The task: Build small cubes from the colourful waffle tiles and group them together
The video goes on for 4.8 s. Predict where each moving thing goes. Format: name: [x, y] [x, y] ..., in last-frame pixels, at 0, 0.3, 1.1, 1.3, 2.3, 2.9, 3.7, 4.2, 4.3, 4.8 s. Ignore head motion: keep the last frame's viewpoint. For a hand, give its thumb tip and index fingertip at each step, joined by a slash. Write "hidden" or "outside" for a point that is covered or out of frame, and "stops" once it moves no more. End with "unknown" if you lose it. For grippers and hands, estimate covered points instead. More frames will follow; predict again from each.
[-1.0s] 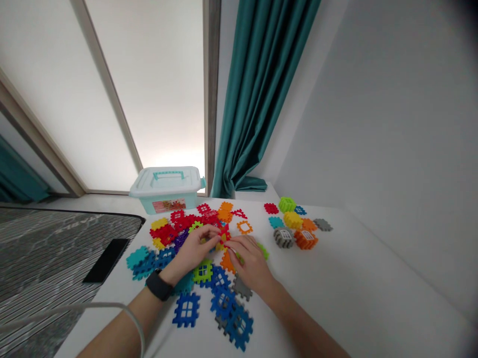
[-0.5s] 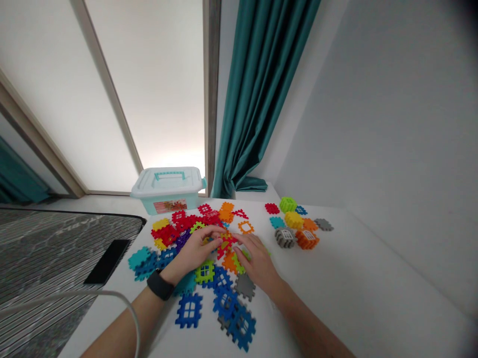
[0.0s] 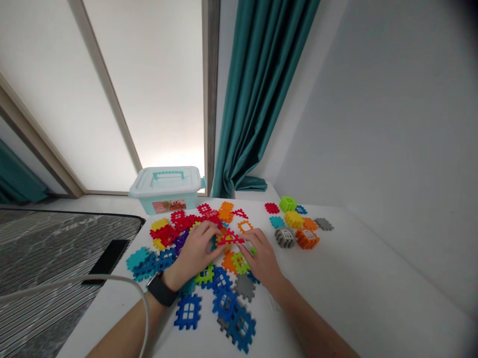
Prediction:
red triangular waffle tile: [231, 239] [233, 239] [233, 239] [233, 240] [233, 246] [232, 236] [237, 239] [234, 241] [235, 242] [234, 248]
left hand: [224, 245]/[223, 238] [223, 246]/[224, 240] [222, 246]/[223, 241] [222, 245]/[224, 241] [221, 238]/[220, 248] [221, 241]/[222, 244] [225, 245]/[225, 241] [226, 248]/[227, 243] [227, 249]/[227, 244] [229, 253]/[229, 248]

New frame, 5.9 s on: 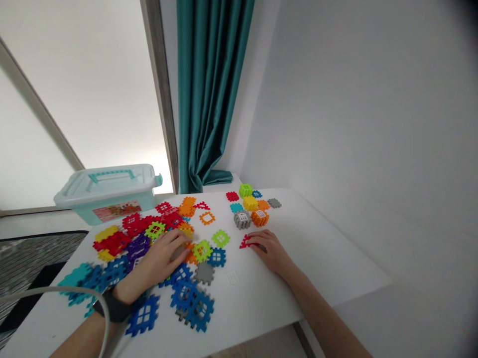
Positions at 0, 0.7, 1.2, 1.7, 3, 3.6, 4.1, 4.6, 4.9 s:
lime green window tile: [155, 231] [155, 231] [155, 231] [160, 236] [161, 230] [184, 232] [189, 237] [184, 232] [183, 232]
left hand: [187, 251]/[191, 246] [187, 251]/[191, 247] [172, 243]/[176, 241] [158, 237]/[162, 233] [158, 239]/[157, 223] [177, 243]/[175, 224] [184, 251]/[186, 225] [180, 243]/[176, 226] [179, 241]/[175, 225]
right hand: [250, 245]/[246, 246] [247, 244]/[243, 242] [192, 246]/[187, 245] [189, 250]/[180, 242] [190, 249]/[182, 243] [191, 236]/[186, 224] [193, 232]/[189, 228] [188, 241]/[181, 225] [190, 239]/[186, 224]

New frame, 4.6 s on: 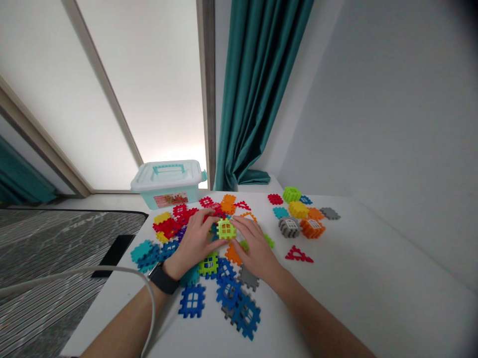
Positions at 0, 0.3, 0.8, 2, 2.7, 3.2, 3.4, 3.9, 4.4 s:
lime green window tile: [226, 229] [226, 229] [228, 230] [227, 232] [233, 238] [227, 235] [228, 236] stops
left hand: [226, 240]/[222, 222] [225, 238]/[222, 221] [215, 235]/[220, 220] [218, 237]/[222, 229] [224, 237]/[224, 242] [219, 229]/[217, 238] [219, 230]/[216, 239] [222, 232]/[220, 239] [224, 240]/[224, 236]
right hand: [235, 240]/[228, 222] [236, 238]/[233, 222] [240, 237]/[235, 225] [239, 239]/[230, 237] [242, 231]/[237, 231] [238, 234]/[235, 228] [237, 235]/[234, 229] [239, 234]/[236, 230] [240, 233]/[238, 235]

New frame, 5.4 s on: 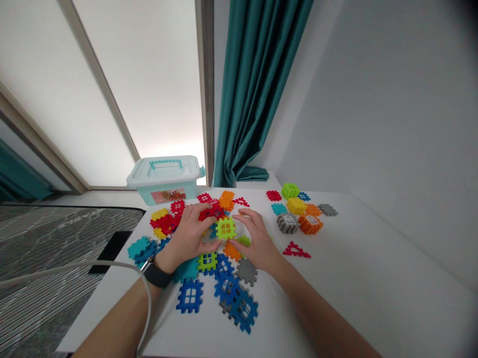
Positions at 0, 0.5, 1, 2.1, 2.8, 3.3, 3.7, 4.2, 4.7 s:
lime green window tile: [226, 229] [228, 230] [226, 229] [228, 229] [242, 217] [278, 209] [300, 191] [295, 181] [293, 184]
left hand: [219, 238]/[216, 223] [219, 240]/[220, 223] [219, 239]/[220, 222] [222, 239]/[222, 223] [234, 229]/[233, 213] [269, 220]/[268, 203] [267, 217]/[270, 213] [265, 222]/[268, 218] [263, 223]/[268, 218]
right hand: [233, 239]/[231, 219] [232, 241]/[231, 220] [232, 240]/[226, 221] [234, 239]/[228, 227] [248, 228]/[242, 218] [282, 219]/[276, 210] [300, 201]/[295, 193] [300, 188]/[298, 184] [299, 191]/[297, 187]

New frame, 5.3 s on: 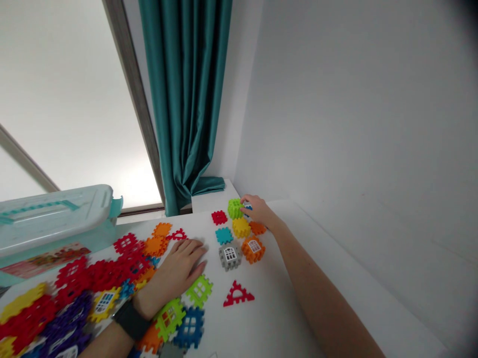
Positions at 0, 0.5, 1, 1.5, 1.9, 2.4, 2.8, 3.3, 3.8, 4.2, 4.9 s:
orange tile with white window: [181, 255] [181, 255] [181, 255] [181, 255] [181, 255] [185, 255] [186, 246] [188, 250] [179, 266] [152, 286] [154, 302]
left hand: [202, 264]/[208, 254] [202, 263]/[209, 254] [203, 264]/[210, 254] [181, 255]/[185, 244] [181, 264]/[177, 251] [182, 267]/[181, 251] [179, 258]/[182, 240] [181, 261]/[184, 243] [169, 280]/[176, 253] [143, 303]/[150, 269] [143, 325]/[147, 294]
right hand: [242, 209]/[240, 206] [242, 209]/[240, 206] [237, 211]/[234, 207] [212, 230]/[210, 227] [199, 248]/[195, 244] [199, 250]/[197, 248] [201, 245]/[195, 236] [199, 259]/[186, 243] [194, 276]/[182, 259] [169, 299]/[155, 282] [172, 308]/[157, 302]

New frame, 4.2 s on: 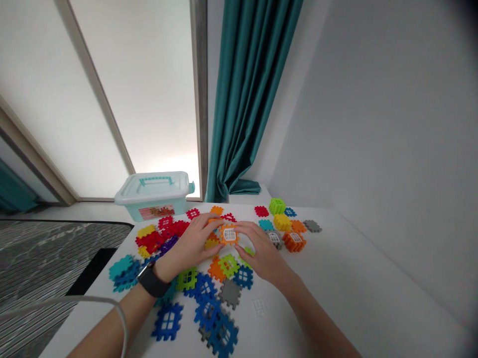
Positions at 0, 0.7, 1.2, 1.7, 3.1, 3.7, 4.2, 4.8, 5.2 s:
orange tile with white window: [229, 235] [226, 248] [227, 250] [225, 249] [225, 245] [226, 244] [226, 245] [227, 249] [227, 255]
left hand: [222, 244]/[227, 225] [219, 260]/[222, 241] [220, 256]/[222, 250] [214, 244]/[216, 251] [219, 257]/[221, 239] [213, 254]/[218, 238] [214, 252]/[220, 238] [216, 252]/[222, 249] [219, 250]/[218, 256]
right hand: [239, 246]/[232, 232] [236, 256]/[228, 248] [236, 252]/[233, 253] [230, 262]/[226, 241] [237, 257]/[230, 245] [238, 255]/[232, 248] [238, 255]/[232, 249] [237, 253]/[233, 254] [232, 249]/[232, 255]

